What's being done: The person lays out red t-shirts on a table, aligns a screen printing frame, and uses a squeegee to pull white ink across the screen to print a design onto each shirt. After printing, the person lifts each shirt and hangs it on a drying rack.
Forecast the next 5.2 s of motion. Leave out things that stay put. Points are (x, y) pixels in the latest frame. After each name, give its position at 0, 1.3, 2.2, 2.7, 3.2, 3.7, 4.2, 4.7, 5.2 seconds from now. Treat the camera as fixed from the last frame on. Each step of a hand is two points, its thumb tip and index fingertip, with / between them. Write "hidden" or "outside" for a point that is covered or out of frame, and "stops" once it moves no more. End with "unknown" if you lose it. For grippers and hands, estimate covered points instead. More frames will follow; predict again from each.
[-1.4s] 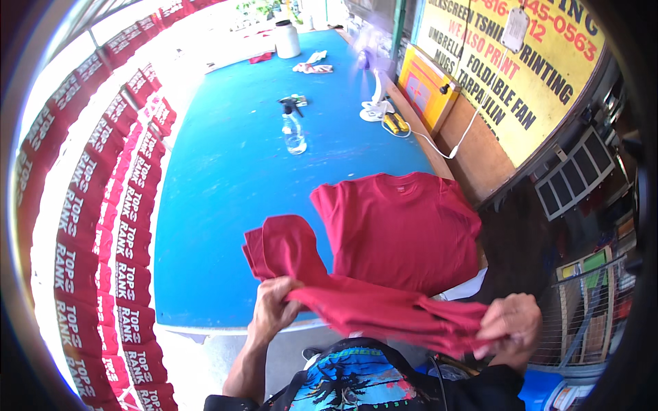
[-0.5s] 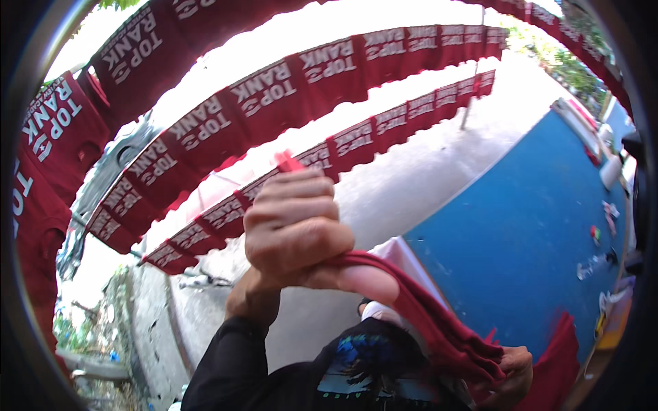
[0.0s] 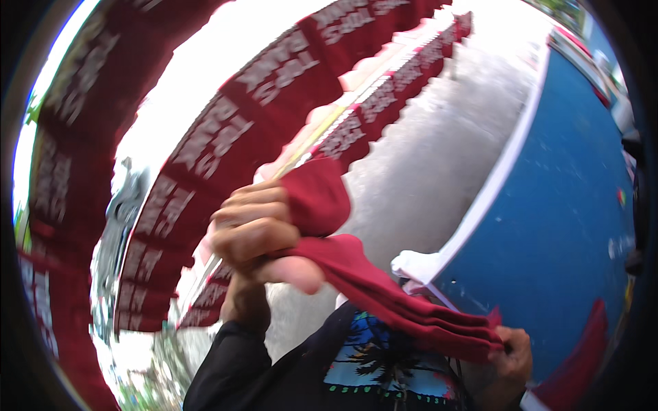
stack of red t-shirts: (386, 298) (528, 197) hidden hidden hidden hidden hidden hidden hidden
red t-shirt: hidden (506, 214) (516, 117) (510, 53) (531, 24) (547, 23) (585, 61) (571, 99) (572, 93)
left hand: (309, 308)/(282, 240) (557, 176)/(569, 177) (537, 80)/(542, 88) outside outside outside unknown
right hand: (485, 352)/(489, 350) (544, 263)/(549, 267) (536, 61)/(539, 65) (529, 47)/(535, 58) (563, 38)/(562, 42) (556, 6)/(556, 11) unknown

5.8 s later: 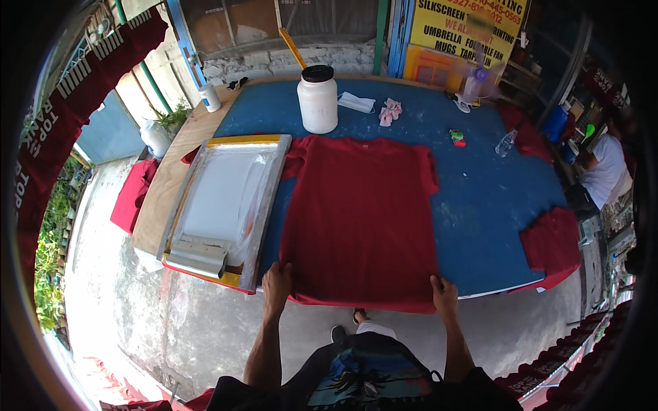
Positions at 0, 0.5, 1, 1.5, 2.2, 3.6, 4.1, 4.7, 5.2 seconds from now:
red t-shirt: (552, 245) (552, 245) (552, 245) (552, 245) (550, 234) (584, 258) (572, 281) (577, 199) (489, 192)
left hand: (290, 264)/(281, 268) (308, 272)/(294, 257) (401, 218)/(380, 200) (424, 232)/(408, 217) (549, 214)/(548, 205) (582, 247)/(580, 251) (574, 295)/(570, 301) (569, 155)/(566, 164) (456, 130)/(449, 133)
right hand: (431, 276)/(438, 290) (435, 290)/(445, 290) (490, 310)/(493, 308) (543, 313)/(545, 312) (573, 219)/(575, 213) (606, 255)/(605, 250) (597, 256)/(596, 258) (605, 171)/(602, 171) (518, 143)/(520, 146)

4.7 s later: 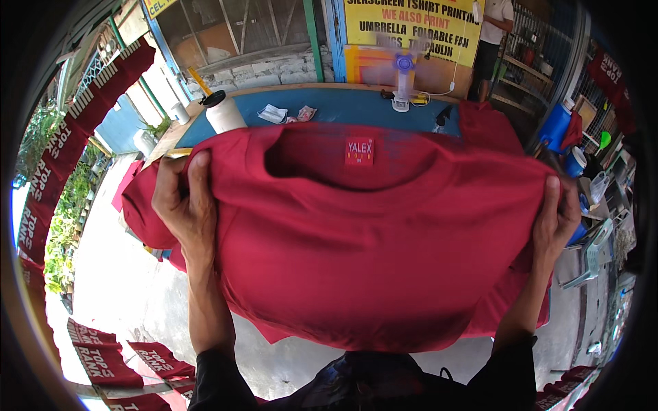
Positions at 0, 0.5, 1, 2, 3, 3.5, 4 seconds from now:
red t-shirt: (365, 236) (358, 222) (355, 230) (367, 240) (353, 241) (350, 246) (357, 234)
left hand: (202, 157)/(197, 171) (324, 137)/(317, 141) (319, 161)/(315, 149) (229, 227)/(215, 217) (259, 286)/(248, 276) (267, 298)/(260, 299) (308, 307)/(302, 292)
right hand: (550, 179)/(547, 181) (430, 146)/(436, 150) (421, 173)/(427, 166) (430, 323)/(438, 319) (413, 318)/(422, 327) (412, 323)/(424, 331) (416, 329)/(429, 328)

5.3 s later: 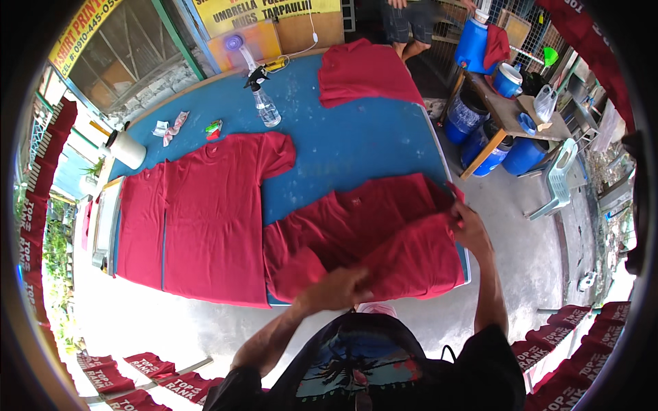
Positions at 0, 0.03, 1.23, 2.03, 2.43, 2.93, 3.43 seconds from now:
red t-shirt: (396, 257) (398, 262) (372, 54) (367, 67) stops
red t-shirt: (339, 221) (339, 221) (339, 221) (389, 243) (420, 345) (451, 231) (375, 179)
left hand: (368, 291)/(361, 279) (377, 307)/(371, 294) (370, 41)/(361, 45) (304, 225)/(298, 221) (277, 319)/(269, 321) (194, 114)/(187, 128) (303, 116)/(294, 122)
right hand: (451, 219)/(456, 215) (461, 228)/(466, 225) (440, 231)/(448, 218) (447, 189)/(451, 188) (544, 276)/(542, 273) (577, 126)/(575, 134) (433, 108)/(438, 113)

